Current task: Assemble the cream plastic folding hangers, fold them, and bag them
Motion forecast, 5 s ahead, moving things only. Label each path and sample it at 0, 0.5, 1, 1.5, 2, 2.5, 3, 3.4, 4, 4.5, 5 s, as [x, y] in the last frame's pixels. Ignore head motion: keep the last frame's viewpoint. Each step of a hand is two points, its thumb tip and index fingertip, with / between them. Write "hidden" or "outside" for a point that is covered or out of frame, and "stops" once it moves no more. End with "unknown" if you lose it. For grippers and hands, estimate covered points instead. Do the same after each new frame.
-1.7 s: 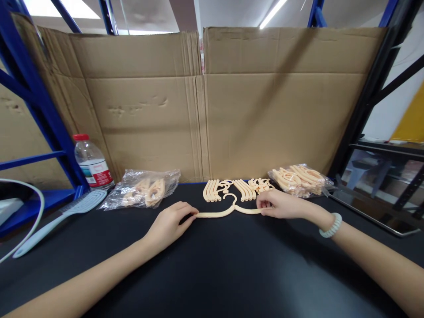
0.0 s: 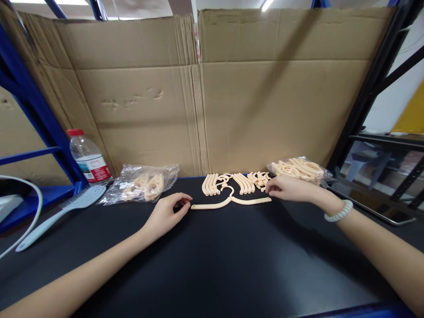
cream hanger arm: [204, 185] [204, 185] [204, 185] [202, 185] [200, 187] [194, 183] [211, 206] [207, 205] [206, 207] [208, 212] [206, 212]
cream hanger hook: [224, 178] [224, 178] [224, 178] [223, 176] [229, 160] [240, 177] [230, 196] [233, 196] stops
left hand: [190, 203]/[193, 202] [190, 200]/[193, 197] [204, 183]/[202, 180] [203, 183]/[200, 179] [202, 184]/[199, 179] [199, 183]/[198, 179] [222, 210]/[217, 206] [220, 210]/[210, 209] [219, 210]/[211, 211] [223, 214]/[213, 215] [223, 216]/[214, 216]
right hand: [272, 193]/[268, 197] [255, 184]/[251, 187] [226, 178]/[226, 174] [223, 175]/[223, 171] [230, 157]/[231, 156] [246, 167]/[245, 171] [232, 206]/[231, 190] [233, 207]/[234, 197] [233, 203]/[234, 206] [232, 203]/[237, 206] [231, 205]/[238, 208]

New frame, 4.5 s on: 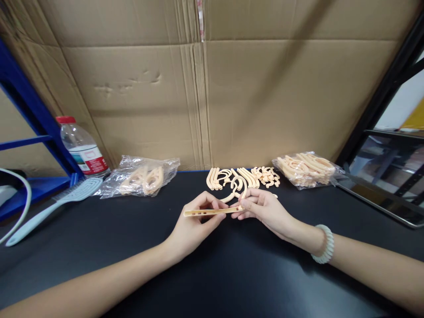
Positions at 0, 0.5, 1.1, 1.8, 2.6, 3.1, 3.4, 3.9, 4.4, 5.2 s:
cream hanger arm: [212, 212] [211, 212] [210, 212] [206, 206] [201, 202] [199, 203] [200, 204] [203, 210] [202, 207] [203, 193]
cream hanger hook: [244, 192] [245, 192] [245, 194] [236, 194] [228, 186] [226, 190] [223, 195] [220, 209] [223, 203] [232, 173]
cream hanger arm: [244, 177] [244, 177] [244, 177] [244, 177] [243, 176] [248, 181] [241, 177] [244, 196] [239, 198] [257, 195]
left hand: [227, 213]/[216, 213] [228, 214]/[218, 215] [230, 215]/[217, 214] [237, 218]/[228, 216] [232, 211]/[228, 206] [232, 213]/[227, 208] [232, 217]/[226, 212] [235, 228]/[232, 223] [235, 223]/[226, 220] [210, 192]/[204, 190]
right hand: [237, 201]/[243, 204] [236, 203]/[244, 205] [236, 205]/[245, 207] [232, 216]/[234, 217] [245, 184]/[243, 188] [256, 179]/[249, 182] [245, 202]/[243, 183] [236, 217]/[234, 209] [234, 224]/[234, 217] [262, 199]/[264, 193]

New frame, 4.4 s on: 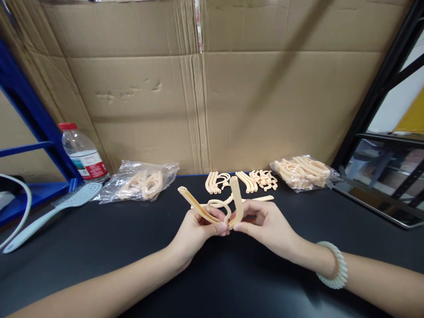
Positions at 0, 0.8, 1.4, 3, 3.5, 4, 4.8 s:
cream hanger arm: [201, 210] [202, 196] [213, 211] stops
cream hanger hook: [221, 206] [230, 177] [237, 190] [233, 190] stops
cream hanger arm: [237, 201] [255, 198] [256, 207] stops
left hand: [233, 226]/[225, 223] [209, 196]/[203, 194] [204, 212]/[204, 211] [205, 216]/[211, 209] [205, 216]/[212, 209] [204, 216]/[211, 209] [204, 215]/[208, 213]
right hand: [232, 227]/[232, 220] [260, 202]/[261, 196] [262, 207]/[263, 205] unknown

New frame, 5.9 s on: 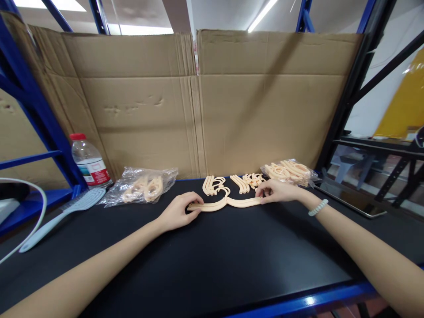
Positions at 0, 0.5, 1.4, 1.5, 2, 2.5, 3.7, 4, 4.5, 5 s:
cream hanger arm: [204, 185] [204, 185] [204, 185] [203, 185] [201, 184] [201, 181] [212, 204] stops
cream hanger hook: [219, 179] [219, 179] [211, 181] [211, 181] [230, 169] [234, 178] [237, 189] stops
left hand: [198, 209]/[202, 207] [197, 202]/[200, 200] [206, 181]/[204, 178] [206, 181]/[204, 178] [203, 182]/[201, 178] [202, 183]/[203, 175] [217, 205]/[215, 205] [217, 206]/[215, 206] [218, 206]/[217, 207] [220, 208]/[218, 210]
right hand: [260, 203]/[258, 201] [255, 190]/[253, 190] [209, 183]/[209, 180] [210, 178]/[210, 175] [230, 164]/[230, 167] [238, 182]/[239, 180] [234, 198]/[236, 203] [234, 199]/[235, 204] [232, 199]/[237, 204] [231, 202]/[237, 205]

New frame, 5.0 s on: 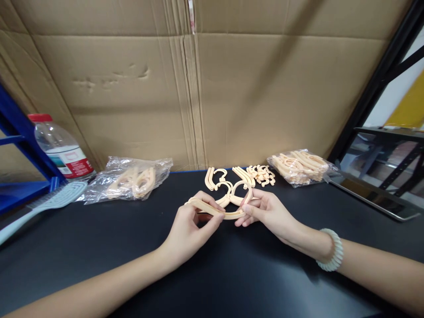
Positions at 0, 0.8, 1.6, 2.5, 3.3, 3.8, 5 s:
cream hanger arm: [214, 211] [204, 216] [198, 209] [192, 212] [200, 218] [199, 217] [194, 210]
cream hanger hook: [246, 190] [236, 192] [223, 188] [224, 190] [217, 213] [218, 212] [216, 193]
cream hanger arm: [242, 176] [242, 176] [241, 176] [239, 181] [240, 194] [240, 199] [254, 203]
left hand: [224, 213]/[221, 216] [237, 222]/[227, 215] [231, 212]/[226, 212] [230, 215]/[230, 210] [237, 230]/[233, 226] [235, 231]/[230, 229] [231, 215]/[220, 217]
right hand: [237, 206]/[244, 207] [235, 216]/[236, 214] [246, 183]/[243, 186] [244, 202]/[242, 184] [236, 218]/[232, 213] [234, 224]/[232, 222] [241, 216]/[242, 207]

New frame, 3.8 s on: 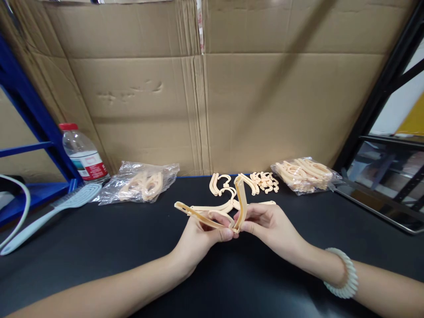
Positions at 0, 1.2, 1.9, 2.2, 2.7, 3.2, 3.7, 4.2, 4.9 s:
cream hanger arm: [204, 219] [200, 212] [210, 214] [213, 224] [217, 218] [215, 215] [210, 215] stops
cream hanger hook: [221, 216] [220, 197] [236, 187] [228, 194] stops
cream hanger arm: [242, 203] [256, 208] [256, 215] [255, 217] [252, 215] [252, 212] [255, 212] stops
left hand: [238, 233]/[233, 231] [234, 218]/[224, 220] [205, 211]/[201, 208] [213, 222]/[209, 220] [214, 218]/[218, 214] [212, 217]/[217, 214] [203, 207]/[210, 205] [194, 198]/[196, 194] [194, 198]/[196, 196]
right hand: [236, 226]/[234, 225] [243, 219]/[244, 211] [267, 214]/[264, 215] [263, 217]/[263, 213] [251, 214]/[246, 207] [249, 213]/[243, 207] [267, 184]/[264, 189] [268, 194]/[269, 200] [281, 177]/[279, 176]

